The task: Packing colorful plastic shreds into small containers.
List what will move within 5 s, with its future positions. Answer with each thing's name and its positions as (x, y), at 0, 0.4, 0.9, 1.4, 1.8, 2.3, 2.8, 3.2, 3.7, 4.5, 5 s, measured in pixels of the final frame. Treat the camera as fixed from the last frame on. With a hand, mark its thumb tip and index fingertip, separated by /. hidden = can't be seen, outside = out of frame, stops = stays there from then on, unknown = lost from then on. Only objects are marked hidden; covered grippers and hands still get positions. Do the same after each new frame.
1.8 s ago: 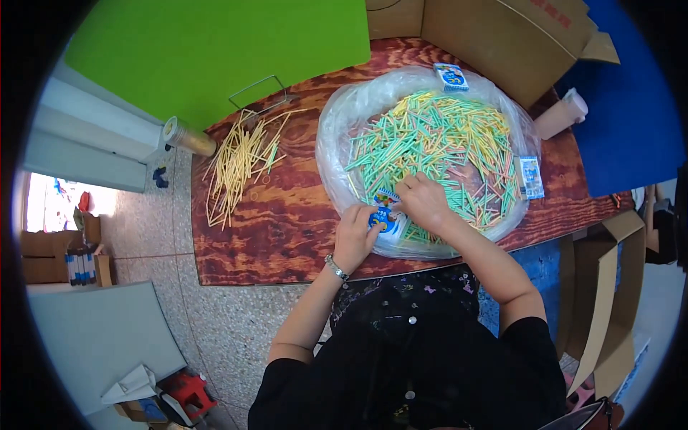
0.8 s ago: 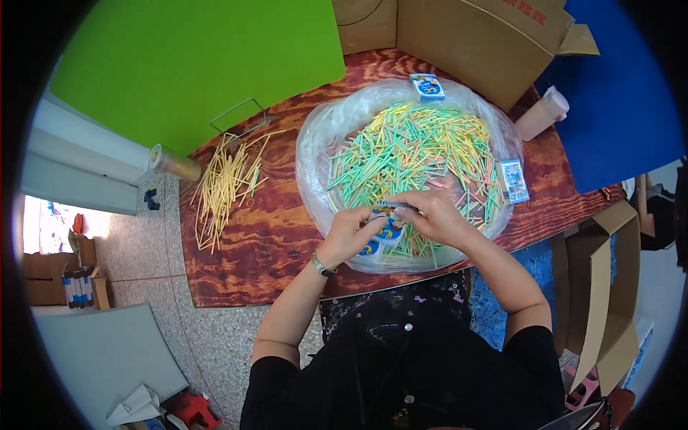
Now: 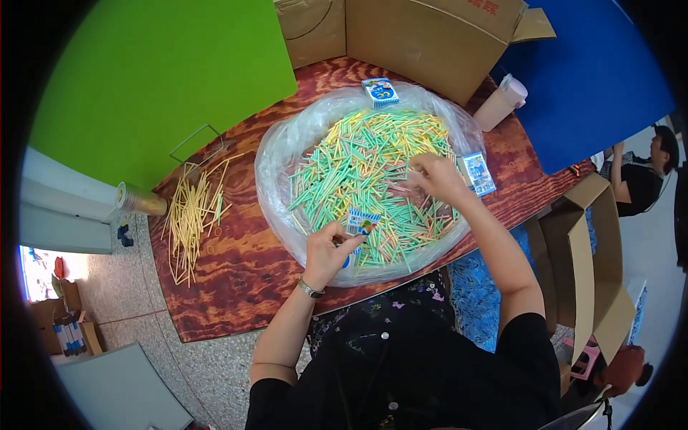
blue and white printed packet: (360, 225) (358, 226) (359, 228) (356, 229) (348, 235) (351, 225) (351, 218) (353, 222) (352, 223) (351, 213) (317, 200)
bunch of colorful plastic sticks: hidden hidden (423, 167) (434, 161) (430, 175) (418, 183) (367, 204) (361, 211) (357, 203) hidden hidden
left hand: (359, 237)/(345, 242) (361, 241)/(343, 245) (359, 242)/(345, 246) (358, 244)/(344, 246) (353, 243)/(351, 234) (349, 234)/(340, 226) (345, 231)/(338, 218) (347, 231)/(343, 217) (351, 229)/(343, 205) (340, 234)/(334, 210) (320, 222)/(303, 192)
right hand: (409, 181)/(414, 168) (419, 174)/(434, 154) (421, 170)/(436, 158) (437, 164)/(445, 161) (437, 180)/(442, 176) (424, 188)/(431, 185) (375, 216)/(353, 194) (380, 227)/(368, 202) (383, 219)/(348, 181) (368, 178)/(348, 162) (337, 190)/(328, 182)

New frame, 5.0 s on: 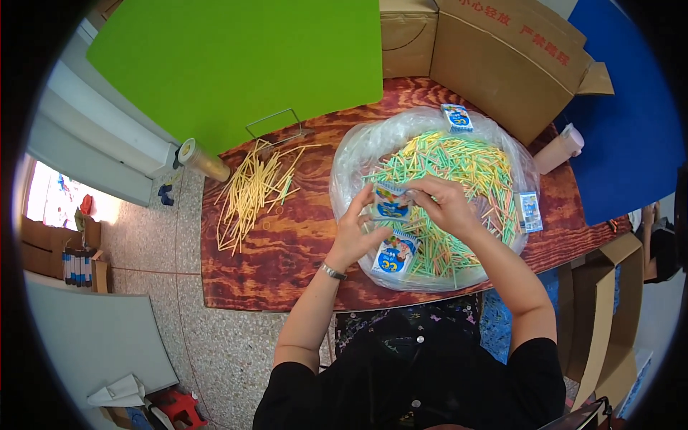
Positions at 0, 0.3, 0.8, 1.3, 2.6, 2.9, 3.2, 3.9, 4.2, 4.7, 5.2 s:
blue and white printed packet: (390, 202) (352, 170) stops
blue and white printed packet: (394, 254) (394, 254) (394, 246) (423, 238) (424, 237) (423, 236) (420, 235) (420, 230) (427, 220) (422, 225) (432, 227)
bunch of colorful plastic sticks: hidden hidden hidden hidden (493, 176) (487, 182) (498, 189) (480, 206) (455, 211) (439, 216) (440, 214)
left hand: (387, 223)/(378, 191) (353, 183)/(351, 174) (362, 197)/(348, 176) (410, 243)/(411, 239) (420, 249)/(409, 245) (418, 248)/(406, 245) (418, 249)/(406, 245) (411, 240)/(406, 231) (414, 232)/(408, 222) (416, 233)/(412, 224) (429, 236)/(426, 212)
right hand: (412, 196)/(406, 187) (402, 213)/(401, 203) (418, 236)/(409, 225) (430, 233)/(428, 225) (489, 189)/(494, 182) (495, 190)/(497, 187) (498, 199)/(503, 199) (490, 209)/(489, 203) (464, 220)/(452, 202) (455, 228)/(434, 202) (454, 231)/(424, 182)

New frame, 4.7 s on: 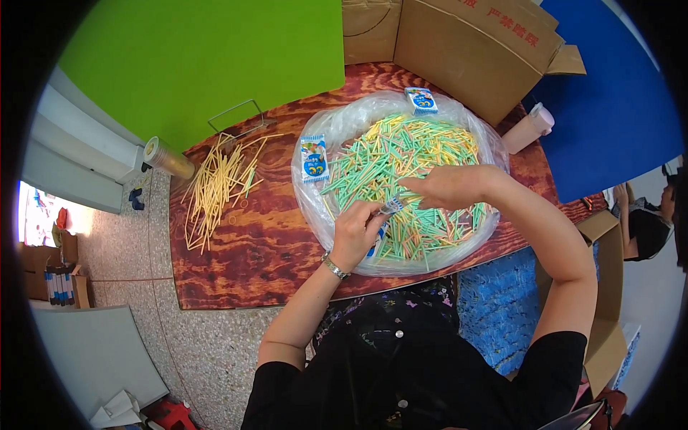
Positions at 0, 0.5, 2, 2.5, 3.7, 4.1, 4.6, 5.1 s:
blue and white printed packet: (389, 207) (399, 209) (396, 235) (388, 238) (315, 168) stops
blue and white printed packet: hidden hidden (360, 222) (360, 222) (368, 227) (385, 218) (385, 221) (390, 221)
left hand: (384, 216)/(379, 208) (398, 219)/(393, 195) (374, 238)/(380, 221) (367, 237)/(372, 221) (365, 231)/(361, 227) (383, 230)/(364, 232) (382, 232)/(365, 232) (386, 234)/(373, 232)
right hand: (424, 209)/(400, 184) (423, 212)/(389, 163) (427, 233)/(415, 229) (416, 229)/(405, 224) (381, 217)/(384, 210) (421, 194)/(419, 188) (445, 157)/(451, 145) (452, 154)/(458, 150)

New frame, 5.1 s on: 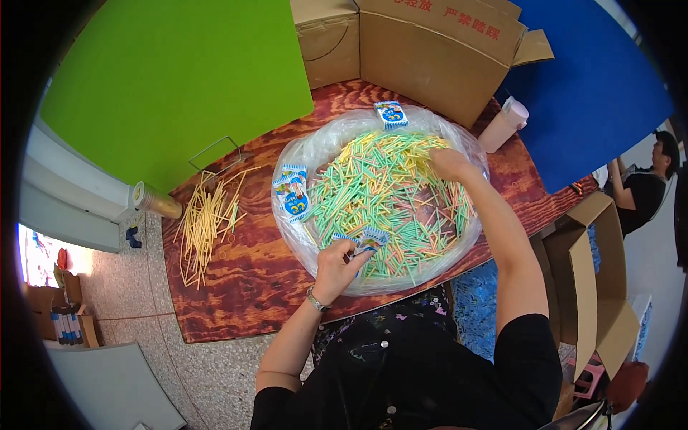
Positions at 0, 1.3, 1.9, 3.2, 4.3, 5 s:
blue and white printed packet: (371, 240) (371, 245) (369, 242) (362, 237) (348, 226) (294, 199)
bunch of colorful plastic sticks: (426, 158) (416, 159) (435, 196) (414, 203) (352, 208) hidden
left hand: (368, 253)/(355, 253) (371, 259)/(354, 261) (370, 255)/(362, 255) (360, 247)/(350, 245) (356, 239)/(346, 223) (290, 208)/(284, 209)
right hand: (429, 163)/(435, 157) (419, 170)/(430, 166) (446, 199)/(452, 200) (416, 213)/(419, 208) (369, 220)/(349, 193) (351, 248)/(354, 231)

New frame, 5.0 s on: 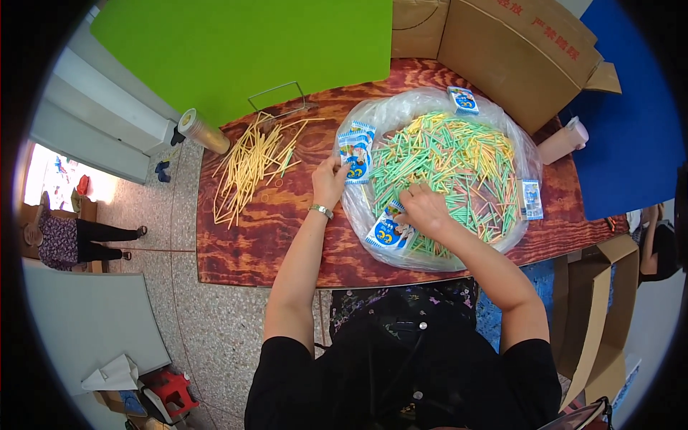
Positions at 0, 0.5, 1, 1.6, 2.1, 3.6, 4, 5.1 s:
blue and white printed packet: (389, 230) (397, 224) (396, 224) (421, 225) (421, 212) (428, 219) (423, 217) (424, 208)
bunch of colorful plastic sticks: hidden hidden hidden hidden (485, 168) (479, 187) (481, 199) (449, 198)
left hand: (347, 166)/(340, 165) (392, 221)/(385, 204) (389, 223)/(383, 207) (418, 227)/(407, 228) (422, 224)/(404, 223) (426, 231)/(409, 228) (421, 230)/(404, 227) (418, 213)/(419, 205)
right hand: (402, 219)/(409, 203) (415, 210)/(415, 206) (418, 208)/(416, 201) (431, 220)/(428, 209) (483, 168)/(490, 166) (488, 197)/(486, 193) (487, 196)/(491, 198) (462, 207)/(469, 200)

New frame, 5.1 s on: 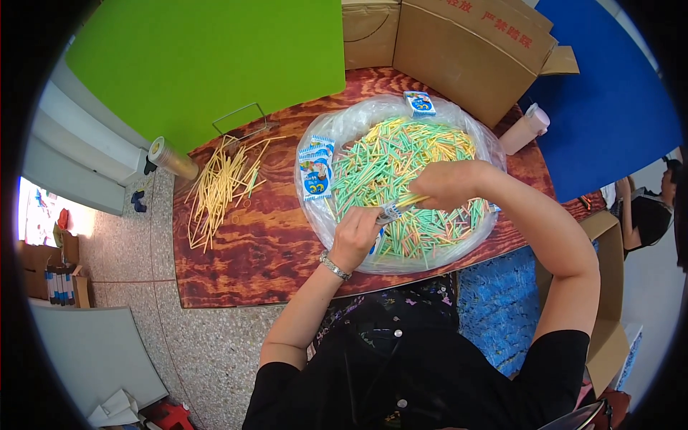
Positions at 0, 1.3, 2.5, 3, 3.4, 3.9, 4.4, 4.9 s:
blue and white printed packet: (386, 214) (323, 194) (315, 186) stops
blue and white printed packet: hidden (361, 234) (367, 231) (388, 224) (386, 213) (379, 218) stops
bunch of colorful plastic sticks: hidden hidden hidden hidden hidden (429, 157) (439, 156) (457, 181)
left hand: (381, 219)/(380, 211) (312, 204)/(314, 197) (351, 230)/(344, 218) (376, 231)/(369, 237) (386, 226)/(370, 228) (380, 233)/(367, 232) (380, 233)/(370, 233) (382, 238)/(367, 241)
right hand: (423, 208)/(429, 200) (344, 191)/(339, 176) (388, 219)/(374, 200) (391, 222)/(390, 211) (441, 166)/(445, 166) (426, 162)/(439, 161) (438, 161)/(445, 161) (458, 187)/(462, 186)

